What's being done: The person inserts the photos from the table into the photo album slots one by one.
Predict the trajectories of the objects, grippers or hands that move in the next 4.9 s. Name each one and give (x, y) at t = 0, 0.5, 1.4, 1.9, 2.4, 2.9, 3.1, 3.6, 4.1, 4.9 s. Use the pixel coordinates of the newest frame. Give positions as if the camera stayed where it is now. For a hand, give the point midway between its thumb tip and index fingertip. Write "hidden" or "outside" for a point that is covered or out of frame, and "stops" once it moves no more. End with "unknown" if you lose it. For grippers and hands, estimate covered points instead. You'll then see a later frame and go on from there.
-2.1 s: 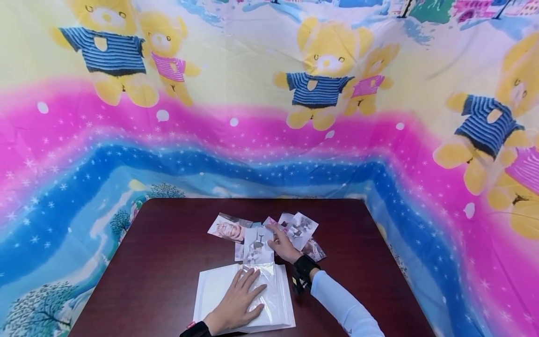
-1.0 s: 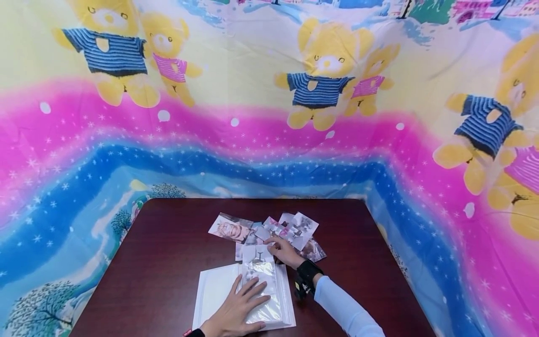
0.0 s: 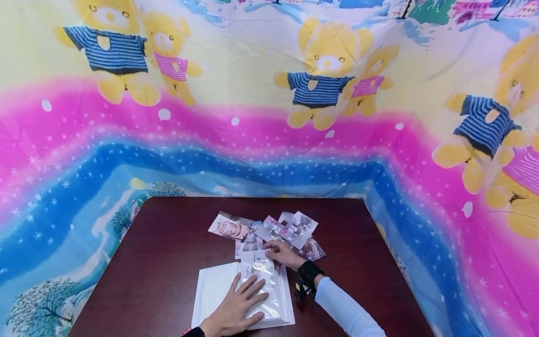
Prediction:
pale gray cat photo: (258, 273) (257, 276) (258, 283) (258, 287) (258, 288) (253, 281) (247, 280) hidden hidden hidden
left hand: (267, 306) (267, 310) (267, 311) (267, 311) (267, 311) (256, 273) (252, 268) (221, 262) (210, 273) (218, 282)
right hand: (265, 252) (262, 254) (263, 259) (263, 261) (263, 262) (259, 252) (251, 257) (231, 278) (235, 288) (255, 280)

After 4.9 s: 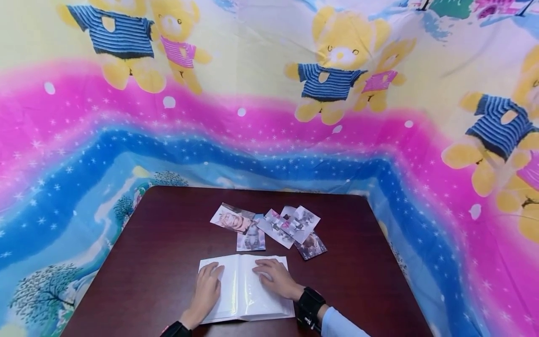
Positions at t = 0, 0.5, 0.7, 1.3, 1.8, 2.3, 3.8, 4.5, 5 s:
orange kitten photo: (232, 219) (232, 219) (232, 219) (234, 219) (234, 219) (232, 219) (244, 243) (251, 254) (255, 259)
left hand: (219, 274) (219, 235) (216, 226) (218, 226) (216, 226) (216, 224) (226, 236) (239, 253) (245, 268)
right hand: (257, 274) (264, 272) (266, 275) (275, 282) (274, 283) (274, 283) (268, 251) (266, 259) (268, 250)

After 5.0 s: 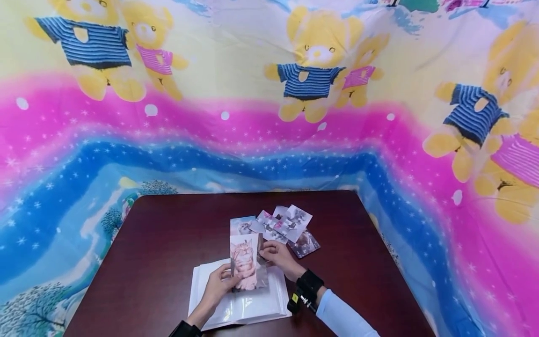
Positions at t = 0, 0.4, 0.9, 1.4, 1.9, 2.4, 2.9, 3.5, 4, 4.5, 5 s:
orange kitten photo: (248, 262) (250, 261) (254, 239) (253, 232) (250, 232) (254, 229) (255, 227) (254, 233) stops
left hand: (239, 272) (242, 277) (250, 282) (260, 278) (263, 275) (262, 265) (258, 259) (257, 258) (248, 253) (245, 255) (241, 257)
right hand: (261, 252) (260, 241) (267, 222) (270, 216) (269, 217) (272, 216) (274, 216) (271, 221) (269, 221) (265, 237) (264, 239)

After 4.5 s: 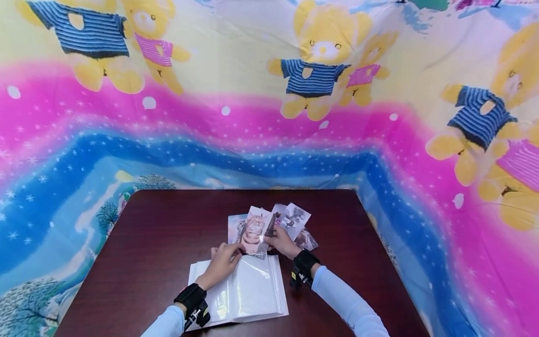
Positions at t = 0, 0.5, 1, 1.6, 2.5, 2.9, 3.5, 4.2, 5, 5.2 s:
orange kitten photo: (256, 232) (254, 232) (253, 235) (250, 239) (249, 247) (249, 252) (250, 262) (251, 272) (251, 281) (251, 283)
left hand: (243, 253) (240, 255) (239, 256) (248, 275) (253, 311) stops
right hand: (264, 236) (263, 238) (262, 238) (259, 224) (256, 227) (255, 230) (255, 241) (256, 246) (259, 251) (260, 253)

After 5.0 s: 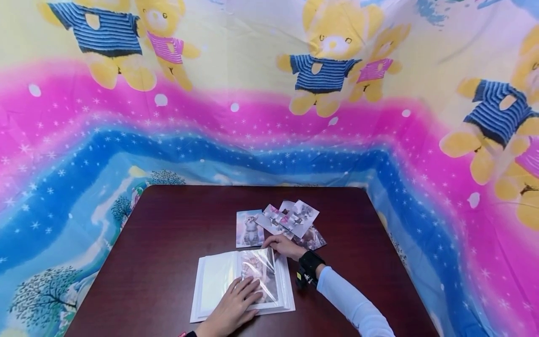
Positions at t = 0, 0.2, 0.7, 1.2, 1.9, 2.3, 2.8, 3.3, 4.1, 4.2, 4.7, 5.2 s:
pastel blue and pink kitten photo: (250, 228) (250, 228) (250, 228) (250, 228) (250, 228) (250, 228) (250, 228) (247, 231) (238, 229) (235, 228) (229, 230) (240, 248)
left hand: (261, 303) (261, 303) (247, 265) (212, 253) (225, 271) (231, 254) (241, 238) (241, 241) (228, 238) (226, 237) (223, 242) (233, 259)
right hand: (267, 248) (268, 249) (259, 238) (228, 279) (264, 267) (270, 273) (270, 274) (270, 274) (270, 275) (270, 274) (269, 272) (265, 254)

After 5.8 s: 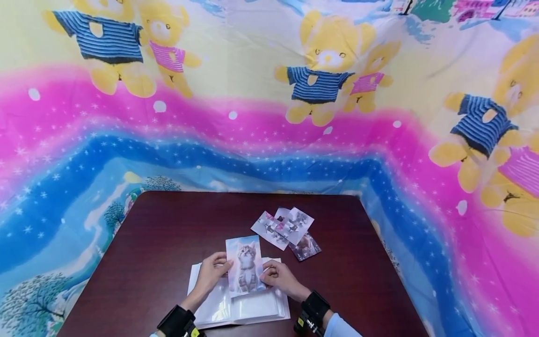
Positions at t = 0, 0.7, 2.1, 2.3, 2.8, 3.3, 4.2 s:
pastel blue and pink kitten photo: (245, 265) (265, 243) (268, 234) (269, 234) (270, 232) (267, 227) (257, 234)
left hand: (231, 260) (240, 275) (256, 274) (258, 274) (259, 273) (258, 274) (257, 278)
right hand: (261, 274) (276, 241) (282, 234) (282, 235) (283, 232) (280, 231) (270, 238)

